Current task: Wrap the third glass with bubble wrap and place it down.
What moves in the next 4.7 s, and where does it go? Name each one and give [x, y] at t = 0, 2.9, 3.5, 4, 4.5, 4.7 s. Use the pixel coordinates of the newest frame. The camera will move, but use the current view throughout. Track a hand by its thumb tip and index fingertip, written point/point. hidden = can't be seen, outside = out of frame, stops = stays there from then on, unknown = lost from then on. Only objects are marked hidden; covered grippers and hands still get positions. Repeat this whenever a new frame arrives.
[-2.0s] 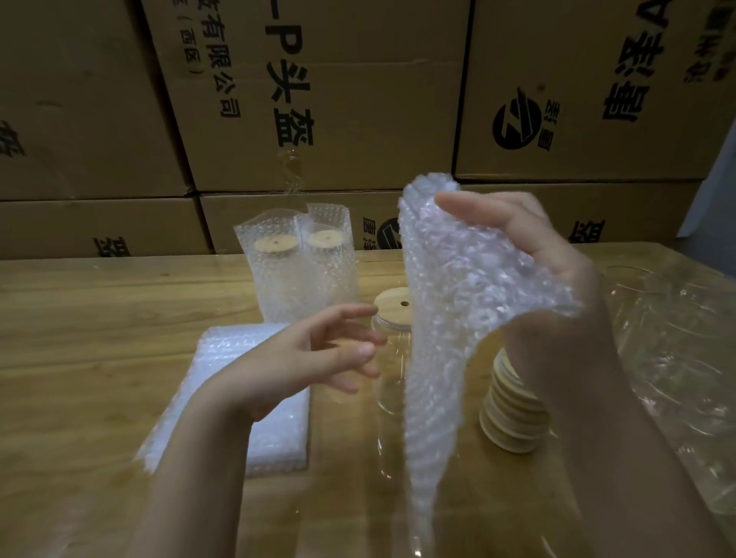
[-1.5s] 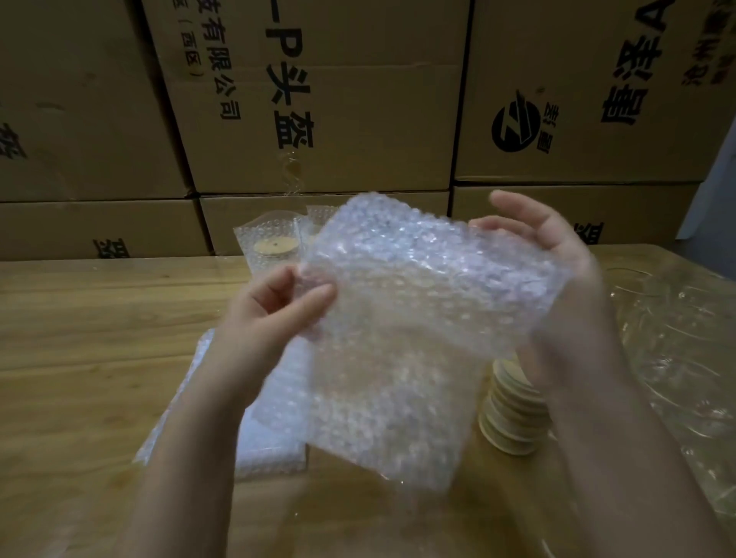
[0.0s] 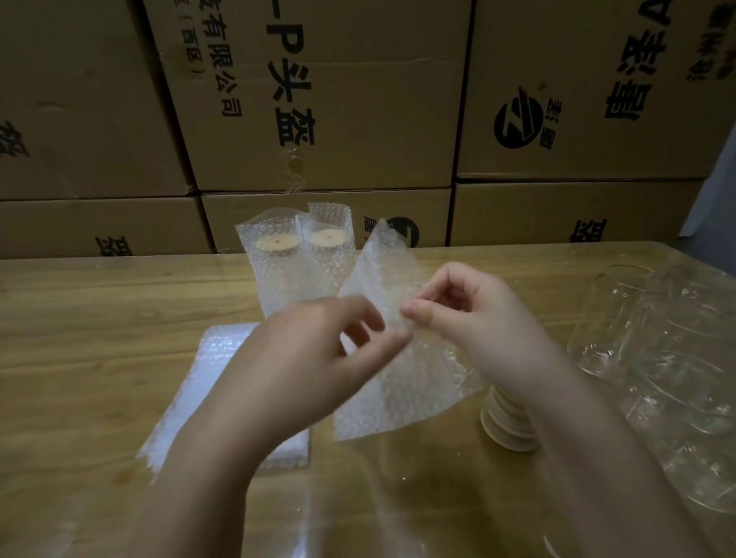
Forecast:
bubble wrap bag: [397, 351] [287, 298] [342, 315] [377, 337] [361, 314] [351, 313]
left hand: [421, 340]/[397, 335] [401, 278]/[413, 240] [308, 266]/[295, 265] [356, 361]/[373, 347] [326, 308]/[326, 316] [324, 306]/[318, 315]
right hand: [398, 299]/[413, 308] [368, 291]/[340, 276] [429, 298]/[405, 296] [435, 288]/[415, 290] [435, 278]/[431, 264] [391, 322]/[399, 299]

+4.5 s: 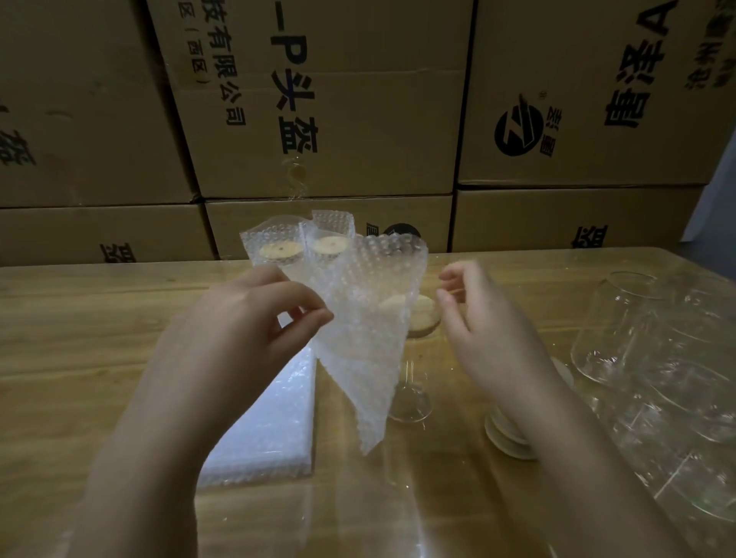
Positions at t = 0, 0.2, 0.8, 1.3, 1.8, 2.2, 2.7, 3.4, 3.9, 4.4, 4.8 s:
bubble wrap bag: [366, 322] [356, 321] [366, 322] [376, 339] [387, 340] [406, 359] [392, 381] [383, 393] [382, 398] [380, 380] [372, 369]
glass with wooden lid: [408, 359] [409, 362] [471, 227] [431, 240] [425, 283] [419, 326] [399, 361] [385, 376] [383, 375] [382, 370] [378, 369]
left hand: [332, 317]/[331, 324] [330, 315]/[323, 324] [343, 317]/[326, 328] [360, 328]/[346, 336] [343, 319]/[347, 320] [376, 313]/[375, 310] [361, 331]/[363, 329] [378, 348]/[385, 336] [403, 373]/[390, 359] [367, 348]/[362, 353] [327, 314]/[328, 315]
right hand: [439, 286]/[435, 271] [395, 330]/[403, 306] [462, 247]/[542, 217] [468, 240]/[518, 203] [426, 288]/[475, 231] [403, 334]/[435, 271] [378, 361]/[405, 310] [375, 353]/[378, 320] [381, 332]/[390, 296] [417, 285]/[400, 275] [431, 271]/[400, 276]

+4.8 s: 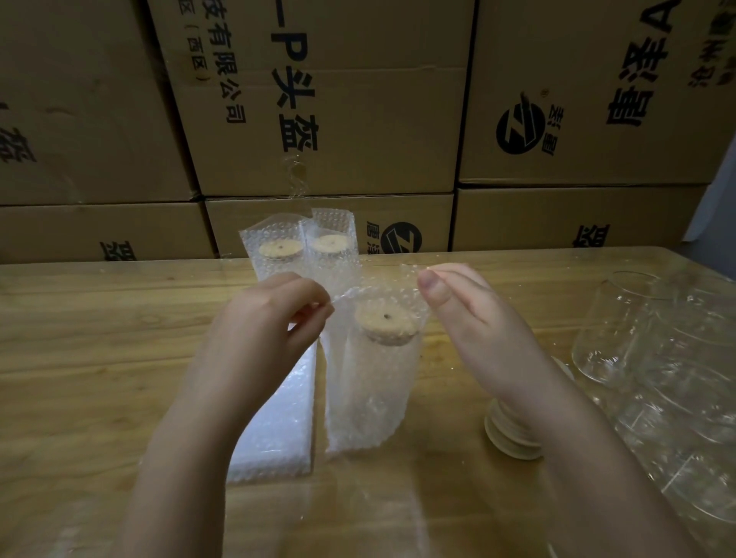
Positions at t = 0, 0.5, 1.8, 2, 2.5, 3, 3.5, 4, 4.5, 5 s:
bubble wrap bag: [371, 368] [369, 374] [379, 368] [382, 360] [380, 363] [380, 360] [374, 354] [379, 350] [379, 321] [402, 254]
glass with wooden lid: [377, 368] [373, 380] [379, 370] [382, 364] [380, 366] [379, 365] [376, 361] [377, 359] [371, 328] [396, 263]
left hand: [327, 312]/[327, 314] [325, 332]/[336, 326] [316, 296]/[315, 294] [322, 294]/[322, 293] [319, 293]/[321, 291] [330, 287]/[319, 272] [379, 374]/[364, 314] [407, 355]/[382, 296] [394, 288]/[375, 279] [418, 235]/[383, 210]
right hand: [431, 270]/[400, 275] [447, 308]/[406, 288] [447, 288]/[443, 292] [452, 289]/[449, 292] [441, 295]/[434, 302] [452, 285]/[448, 268] [378, 367]/[394, 291] [379, 339]/[392, 309] [420, 367]/[422, 354] [403, 372]/[392, 382]

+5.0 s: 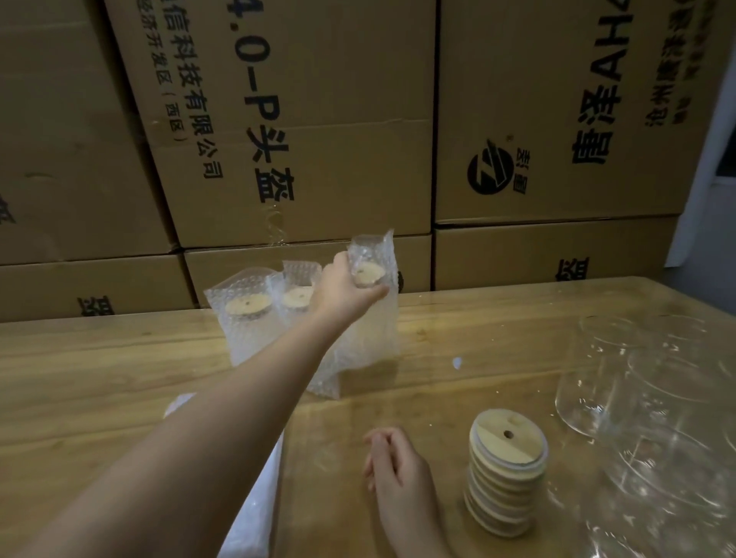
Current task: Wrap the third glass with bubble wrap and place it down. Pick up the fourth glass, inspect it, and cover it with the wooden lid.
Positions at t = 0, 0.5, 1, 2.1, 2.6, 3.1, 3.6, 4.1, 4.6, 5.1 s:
bubble wrap bag: [368, 308] [368, 327] [371, 330] [358, 323] stops
glass with wooden lid: [367, 314] [367, 330] [369, 333] [359, 328] stops
clear drinking glass: [650, 509] [650, 509] [650, 509] [650, 509] [635, 529] [427, 317] [327, 418] [352, 435] [344, 436] [347, 449]
left hand: [387, 285]/[352, 260] [383, 302]/[352, 288] [356, 300]/[363, 290] [663, 484]/[643, 416] [696, 536]/[619, 397] [418, 308]/[350, 271] [298, 369]/[307, 365] [359, 441]/[340, 414] [343, 444]/[319, 407] [341, 446]/[325, 411]

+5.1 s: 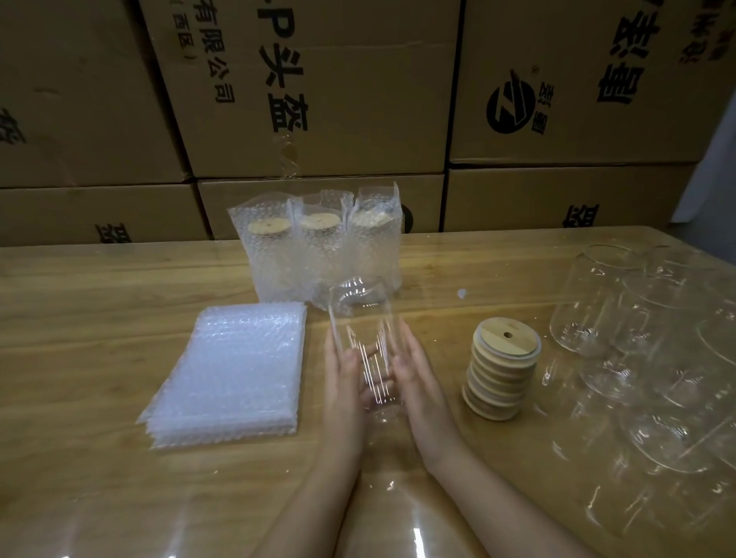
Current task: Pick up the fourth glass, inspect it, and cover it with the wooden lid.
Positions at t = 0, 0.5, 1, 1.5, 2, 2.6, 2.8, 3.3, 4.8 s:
clear drinking glass: [366, 343] [345, 340] [383, 358] [362, 353] [349, 336] [386, 374] [385, 388] [376, 357] [360, 350]
left hand: [362, 338]/[345, 316] [336, 332]/[361, 320] [366, 338]/[366, 311] [355, 337]/[333, 311] [345, 335]/[371, 324] [358, 346]/[395, 334] [358, 346]/[414, 364] [319, 335]/[333, 333] [296, 339]/[313, 335]
right hand: [379, 361]/[394, 316] [352, 396]/[344, 352] [383, 368]/[381, 325] [359, 381]/[388, 326] [359, 391]/[343, 355] [381, 361]/[406, 307] [401, 355]/[416, 309] [381, 361]/[424, 315] [406, 353]/[408, 313]

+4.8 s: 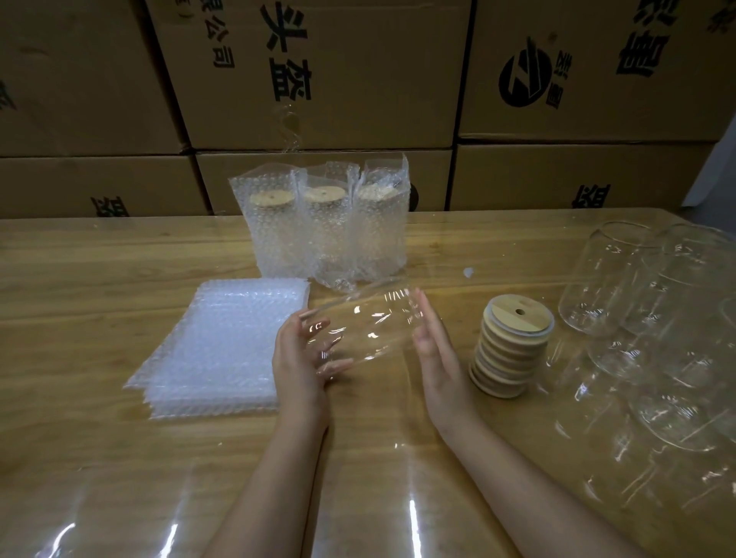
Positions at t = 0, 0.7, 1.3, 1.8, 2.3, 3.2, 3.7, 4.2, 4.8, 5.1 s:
clear drinking glass: [366, 326] [367, 328] [382, 339] [372, 349] [381, 345] [399, 319] [394, 323] [370, 333] [404, 325] [409, 327]
left hand: [300, 313]/[317, 310] [311, 315]/[315, 305] [322, 319]/[334, 302] [314, 315]/[339, 307] [336, 325]/[335, 301] [339, 325]/[368, 312] [404, 348]/[405, 308] [362, 313]/[386, 302] [422, 360]/[359, 286] [424, 360]/[378, 293]
right hand: [414, 328]/[416, 289] [408, 329]/[412, 291] [402, 339]/[424, 294] [399, 354]/[419, 303] [437, 320]/[418, 320] [393, 342]/[428, 290] [405, 334]/[423, 291] [379, 354]/[368, 311] [406, 328]/[373, 346] [424, 325]/[394, 325]

